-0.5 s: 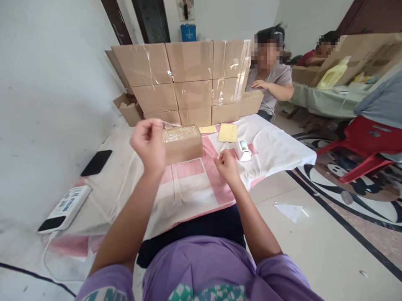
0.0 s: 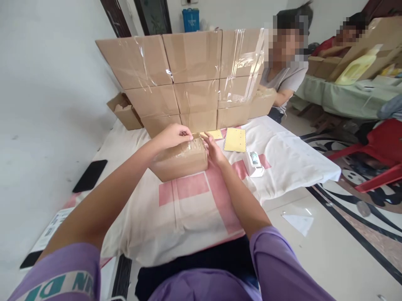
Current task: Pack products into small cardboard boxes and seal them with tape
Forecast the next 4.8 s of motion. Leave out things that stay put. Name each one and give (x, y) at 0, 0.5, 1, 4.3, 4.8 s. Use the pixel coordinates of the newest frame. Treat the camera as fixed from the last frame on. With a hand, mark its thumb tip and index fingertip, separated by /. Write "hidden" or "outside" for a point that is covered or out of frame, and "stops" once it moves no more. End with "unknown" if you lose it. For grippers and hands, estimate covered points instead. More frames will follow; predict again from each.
small taped cardboard box: (180, 159) (181, 154) (181, 154) (269, 116) (269, 116)
left hand: (194, 138)/(192, 141) (188, 130)/(187, 133) (191, 133)/(188, 138) unknown
right hand: (209, 135)/(202, 131) (206, 142)/(199, 138) (205, 142)/(199, 139) unknown

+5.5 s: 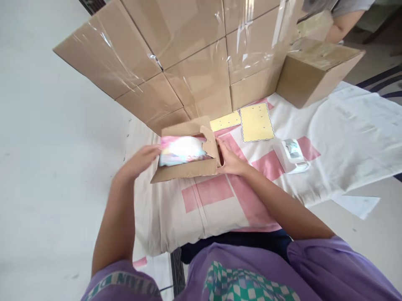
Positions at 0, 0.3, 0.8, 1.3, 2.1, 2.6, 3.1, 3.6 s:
cardboard box with printed flap: (187, 156) (183, 155) (190, 159) (182, 157) (182, 157) (182, 157) (198, 160) (196, 159)
pastel pack of wet wipes: (182, 150) (191, 158) hidden hidden hidden hidden hidden hidden
left hand: (161, 148)/(157, 152) (170, 164)/(163, 142) (169, 161)/(164, 154) (292, 185)/(304, 145) (301, 174)/(308, 139) (310, 187)/(309, 176) (184, 155)/(184, 158) (196, 149)/(195, 151)
right hand: (210, 172)/(214, 135) (213, 163)/(208, 150) (210, 151)/(202, 150) (303, 156)/(310, 162) (301, 177)/(319, 186) (308, 200)/(319, 217) (211, 150)/(206, 147) (205, 158)/(201, 145)

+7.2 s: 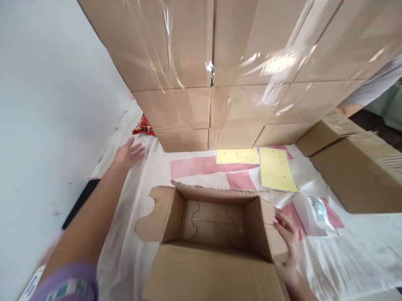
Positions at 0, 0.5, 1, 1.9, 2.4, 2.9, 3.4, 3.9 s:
plain cardboard box: (214, 238) (214, 234) (214, 229) (217, 214) (203, 212) stops

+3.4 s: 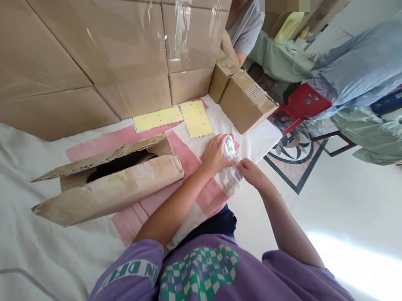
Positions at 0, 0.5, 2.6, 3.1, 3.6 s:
plain cardboard box: (113, 180) (113, 180) (267, 123) (253, 118) (253, 118)
right hand: (238, 163)/(240, 169) (256, 184)/(254, 191) (258, 140)/(283, 123) (277, 164)/(296, 157) (135, 191)/(90, 163)

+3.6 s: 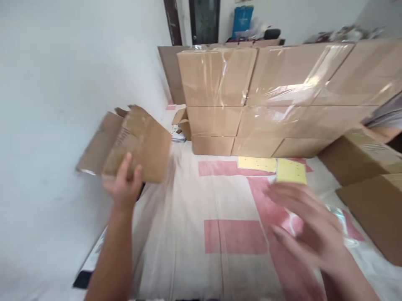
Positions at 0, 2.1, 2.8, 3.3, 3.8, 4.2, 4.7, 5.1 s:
worn cardboard box with printed flap: (132, 146) (261, 229) (256, 211) (250, 208) (243, 215) (243, 215) (243, 215) (247, 215)
white snack packet: (178, 134) (222, 194) hidden hidden hidden hidden hidden hidden
left hand: (143, 163)/(133, 154) (236, 217)/(237, 215) (231, 215)/(223, 186) (251, 236)/(256, 207) (353, 275)/(360, 234) (343, 251)/(348, 217) (381, 290)/(383, 288) (273, 254)/(280, 261)
right hand: (271, 224)/(269, 195) (325, 239)/(308, 215) (293, 224)/(301, 199) (370, 238)/(355, 239) (338, 231)/(354, 240) (346, 259)/(367, 276) (382, 293)/outside (297, 233)/(281, 209)

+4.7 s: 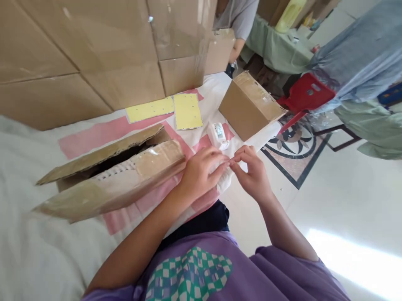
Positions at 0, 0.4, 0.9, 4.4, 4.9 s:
worn cardboard box with printed flap: (116, 174) (122, 172) (129, 163) (249, 114) (236, 107)
left hand: (225, 161)/(227, 160) (121, 202)/(125, 205) (143, 156)/(145, 161) outside/(16, 115) outside
right hand: (227, 163)/(229, 170) (163, 159)/(142, 144) (158, 157)/(147, 120) (254, 116)/(270, 95) unknown

